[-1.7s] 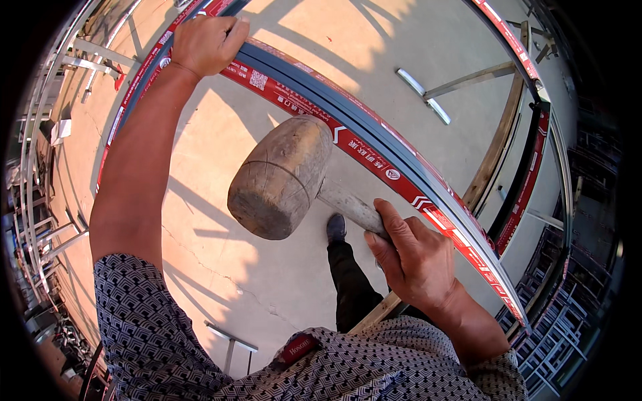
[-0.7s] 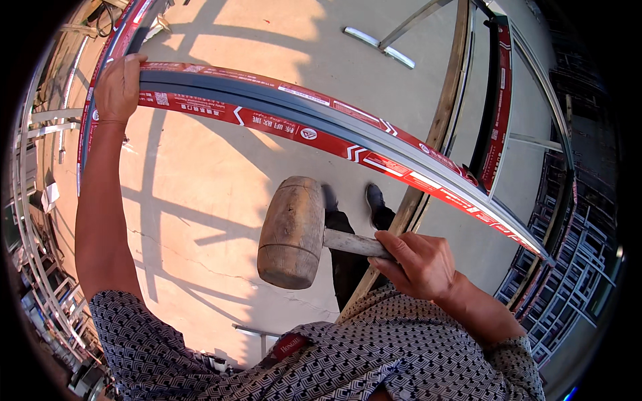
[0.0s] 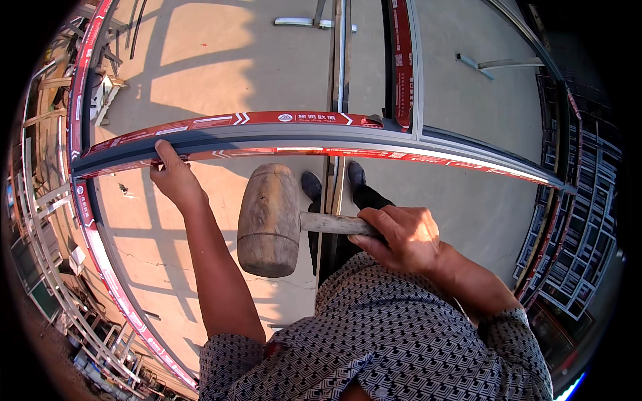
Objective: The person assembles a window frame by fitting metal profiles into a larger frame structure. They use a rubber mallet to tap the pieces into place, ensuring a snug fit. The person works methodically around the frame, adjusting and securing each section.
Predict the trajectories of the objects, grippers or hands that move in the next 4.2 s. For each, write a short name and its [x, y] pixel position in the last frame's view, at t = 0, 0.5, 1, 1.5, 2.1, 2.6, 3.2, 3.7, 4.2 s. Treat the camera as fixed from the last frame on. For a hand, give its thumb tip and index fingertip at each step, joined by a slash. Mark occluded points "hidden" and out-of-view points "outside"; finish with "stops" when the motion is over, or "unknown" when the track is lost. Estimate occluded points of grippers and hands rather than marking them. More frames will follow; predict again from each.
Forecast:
wooden mallet: [277, 221] [409, 181] [498, 105] [488, 103] [500, 99] [486, 101] [467, 115] [444, 95] [427, 68]
long thin gray metal strip: [326, 150] [336, 153] [368, 157] [353, 139] [379, 115] [380, 131] [393, 149] [372, 144] [376, 141]
left hand: [158, 141]/[163, 149] [190, 144]/[203, 145] [254, 145]/[273, 139] [258, 142]/[281, 135] [290, 128]/[308, 118] [295, 126]/[311, 128] [273, 134]/[288, 144] [339, 233]/[329, 234] [341, 241]/[336, 239]
right hand: [358, 240]/[364, 216] [446, 216]/[449, 203] [491, 162]/[490, 161] [483, 162]/[487, 161] [497, 152]/[500, 153] [486, 154]/[491, 156] [481, 167]/[488, 157] [479, 146]/[485, 135] [469, 126]/[476, 114]

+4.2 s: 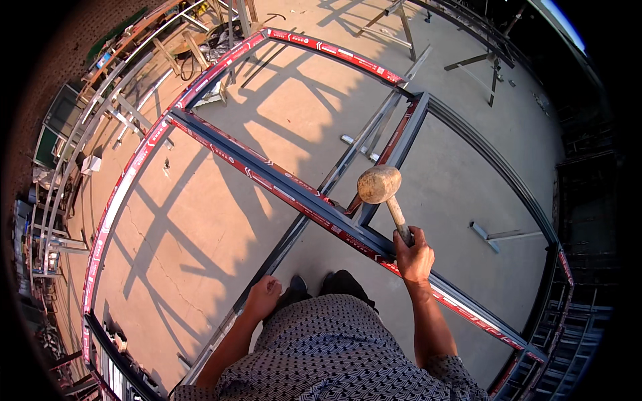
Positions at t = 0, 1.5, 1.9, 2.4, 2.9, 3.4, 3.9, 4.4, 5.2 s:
wooden mallet: [381, 188] [308, 114] [172, 321] [211, 395] outside outside outside [172, 396] [173, 383]
long thin gray metal strip: [336, 229] [318, 226] hidden hidden hidden hidden hidden hidden hidden
left hand: [279, 284]/[277, 285] [285, 357]/[292, 356] outside/[317, 397] outside/[356, 400] outside outside outside outside outside
right hand: [398, 234]/[410, 230] [312, 183]/[319, 184] [222, 335]/[227, 327] [233, 383]/[235, 375] [237, 393]/[238, 389] outside outside outside outside

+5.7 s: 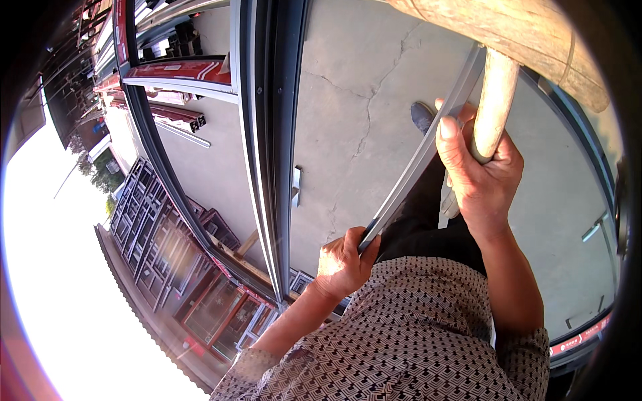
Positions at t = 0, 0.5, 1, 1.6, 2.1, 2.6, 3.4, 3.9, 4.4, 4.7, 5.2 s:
wooden mallet: [505, 40] [485, 11] hidden hidden hidden hidden hidden hidden hidden hidden hidden
long thin gray metal strip: [406, 182] [408, 192] [372, 199] [325, 2] outside outside outside outside outside outside [244, 48]
left hand: [374, 240]/[363, 233] [382, 240]/[370, 234] [347, 260]/[338, 255] [332, 194]/[318, 199] [315, 149]/[303, 162] [309, 130]/[294, 136] [316, 132]/[301, 139] [324, 135]/[308, 141] [315, 129]/[301, 143] [297, 144]/[283, 149] [297, 127]/[273, 126]
right hand: [444, 120]/[442, 109] [445, 121]/[463, 150] [445, 41]/[462, 71] outside unknown

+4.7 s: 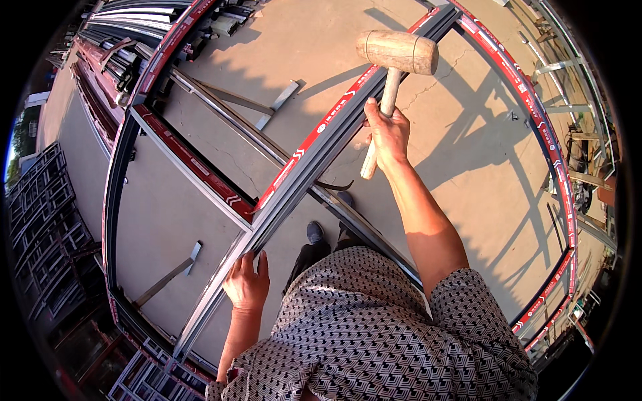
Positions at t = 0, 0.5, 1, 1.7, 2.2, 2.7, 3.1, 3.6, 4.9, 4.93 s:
wooden mallet: [396, 57] [398, 50] [404, 42] [403, 31] [392, 36] [402, 36] [172, 235] [169, 280] [166, 318] [167, 320]
long thin gray metal strip: [299, 194] [285, 212] [288, 209] [264, 248] [261, 244] [258, 242] [226, 284] [223, 301] [183, 360] [183, 361]
left hand: [260, 255]/[250, 254] [262, 245]/[241, 235] [270, 235]/[250, 236] [201, 314]/[217, 313] [202, 313]/[221, 308] [199, 311]/[218, 304] [201, 300]/[220, 299] [196, 303]/[221, 303] [181, 342]/[195, 337] [181, 341]/[195, 337]
right hand: [366, 99]/[370, 113] [374, 92]/[378, 97] [391, 79]/[396, 85] [398, 66]/[406, 80] [390, 68]/[399, 82] [387, 86]/[398, 85] [219, 266]/[231, 255] [200, 296]/[203, 284] [188, 335]/[186, 327] [189, 337]/[185, 328]

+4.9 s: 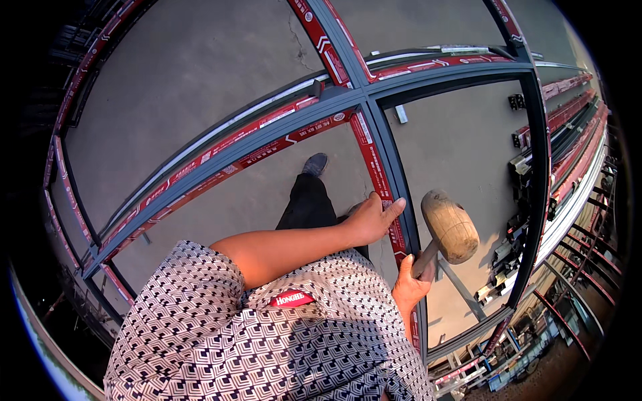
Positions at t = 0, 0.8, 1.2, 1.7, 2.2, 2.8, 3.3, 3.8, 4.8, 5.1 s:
wooden mallet: [448, 230] [428, 221] [427, 213] [430, 205] [413, 226] [436, 221] [433, 216] [420, 212] [429, 220] [438, 220]
long thin gray metal strip: [417, 326] [419, 302] [415, 303] [400, 247] [392, 258] [406, 252] [406, 251] stops
left hand: [404, 200]/[383, 212] [402, 214]/[390, 222] [382, 167]/[377, 181] [358, 133]/[363, 145] [341, 140]/[357, 146] [343, 117]/[363, 135] [338, 123]/[345, 129] [346, 175]/[352, 180] [394, 155]/[373, 173] [394, 155]/[374, 174]
right hand: [409, 257]/[420, 257] [397, 247]/[413, 241] [396, 245]/[412, 241] [401, 245]/[416, 240] [393, 260]/[406, 258] [409, 257]/[420, 260] [410, 254]/[419, 255] [403, 251]/[413, 254] stops

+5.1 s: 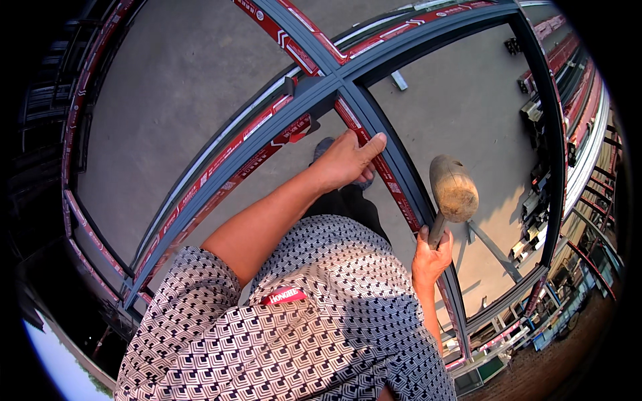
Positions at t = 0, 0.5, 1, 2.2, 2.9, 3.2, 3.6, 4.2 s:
wooden mallet: [453, 190] [462, 193] [464, 193] [458, 188] [444, 164] [444, 167] [451, 179] [418, 224]
long thin gray metal strip: [420, 227] [422, 225] [426, 228] [424, 225] [418, 208] [417, 210] [421, 218] [447, 256]
left hand: [388, 134]/[375, 157] [391, 136]/[377, 160] [395, 140]/[375, 168] [390, 144]/[360, 153] [388, 135]/[384, 118] [387, 134]/[383, 121] [390, 134]/[389, 125] [409, 143]/[402, 139]
right hand: [422, 229]/[433, 227] [425, 227]/[435, 232] [429, 229]/[438, 236] [426, 225]/[439, 227] [419, 205]/[434, 208] [420, 206]/[435, 209] [423, 212]/[437, 215] [385, 248]/[395, 247]

